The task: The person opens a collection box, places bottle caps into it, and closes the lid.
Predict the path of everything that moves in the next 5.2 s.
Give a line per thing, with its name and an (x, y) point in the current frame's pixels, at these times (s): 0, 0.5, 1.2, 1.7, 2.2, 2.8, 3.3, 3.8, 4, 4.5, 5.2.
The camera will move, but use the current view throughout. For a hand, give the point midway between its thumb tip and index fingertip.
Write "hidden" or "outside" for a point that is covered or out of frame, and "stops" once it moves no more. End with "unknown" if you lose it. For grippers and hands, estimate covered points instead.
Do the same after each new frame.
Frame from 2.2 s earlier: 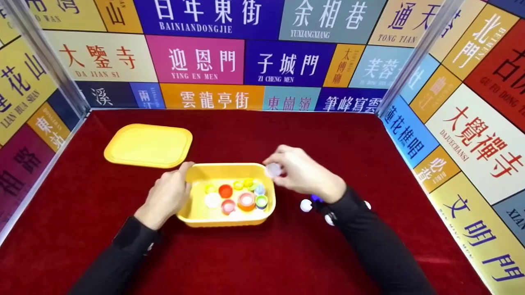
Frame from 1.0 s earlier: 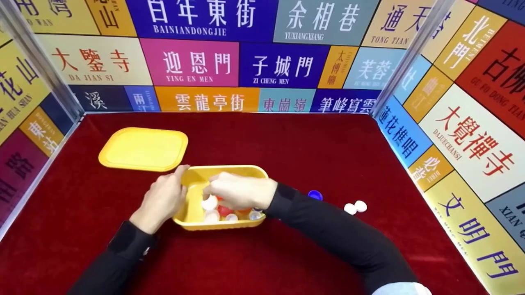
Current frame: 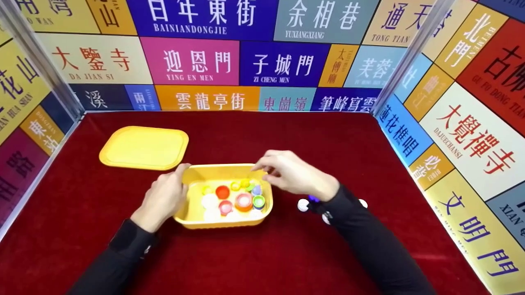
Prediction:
blue bottle cap: (314, 197) (314, 197) (316, 193) (303, 178) (270, 167) (227, 176) (201, 196) (194, 198) stops
right hand: (263, 171) (301, 183) (318, 192) (303, 176) (270, 166) (229, 177) (205, 189) (214, 184) (217, 183) (238, 171) (291, 163)

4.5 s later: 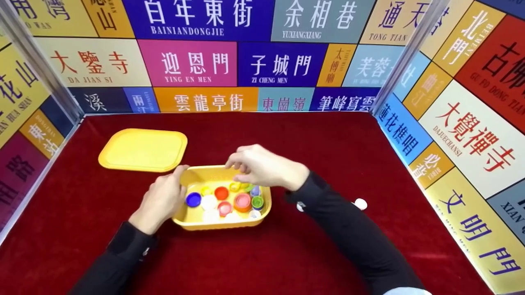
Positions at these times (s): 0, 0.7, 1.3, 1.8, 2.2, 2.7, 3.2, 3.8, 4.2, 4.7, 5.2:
small white bottle cap: (360, 204) (360, 204) (360, 204) (360, 204) (356, 201) (346, 192) (303, 182) (256, 206) (254, 214) stops
right hand: (236, 171) (289, 163) (337, 172) (351, 192) (355, 202) (346, 191) (304, 180) (258, 200) (269, 189) (283, 178) (295, 194)

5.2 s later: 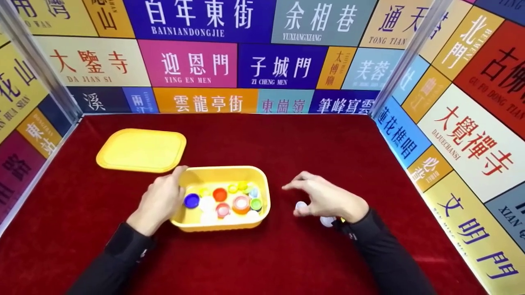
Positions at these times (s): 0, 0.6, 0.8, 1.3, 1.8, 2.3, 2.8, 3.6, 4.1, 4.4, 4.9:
small white bottle cap: (301, 207) (299, 203) (296, 202) (285, 183) (239, 192) (222, 211) stops
right hand: (294, 196) (298, 203) (295, 201) (282, 182) (239, 192) (222, 199) (238, 193) (289, 180) (332, 186) (350, 200) (349, 204)

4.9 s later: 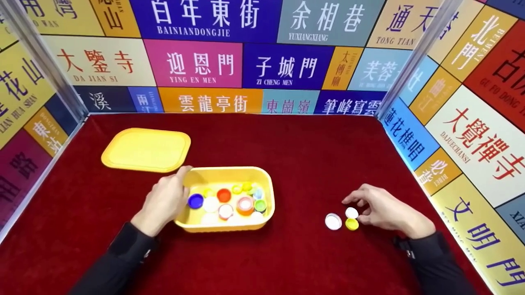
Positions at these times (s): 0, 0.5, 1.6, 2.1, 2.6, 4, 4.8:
small white bottle cap: (351, 213) (347, 210) (254, 178) (224, 185) stops
right hand: (355, 207) (348, 209) (256, 179) (234, 185) (240, 180) (308, 189) (332, 220)

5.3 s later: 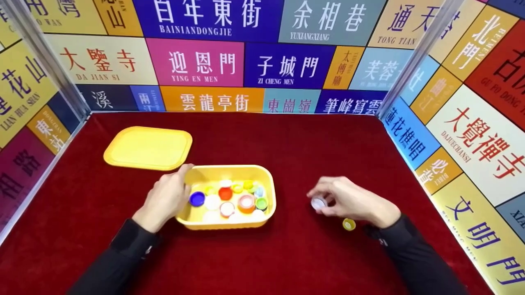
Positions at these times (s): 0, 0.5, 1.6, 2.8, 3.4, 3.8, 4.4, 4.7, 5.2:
wide white bottle cap: (318, 202) (278, 174) (206, 193) stops
right hand: (317, 200) (278, 173) (210, 188) (244, 183) (286, 182) (322, 194) (343, 218) stops

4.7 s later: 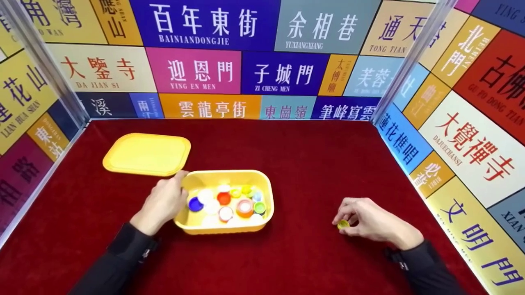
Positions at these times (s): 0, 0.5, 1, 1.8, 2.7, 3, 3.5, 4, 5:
yellow bottle cap: (344, 225) (341, 221) (328, 209) (260, 180) (195, 216) (191, 221) stops
right hand: (341, 224) (339, 221) (326, 207) (259, 183) (200, 203) (204, 202) (212, 198) (230, 184) (267, 185)

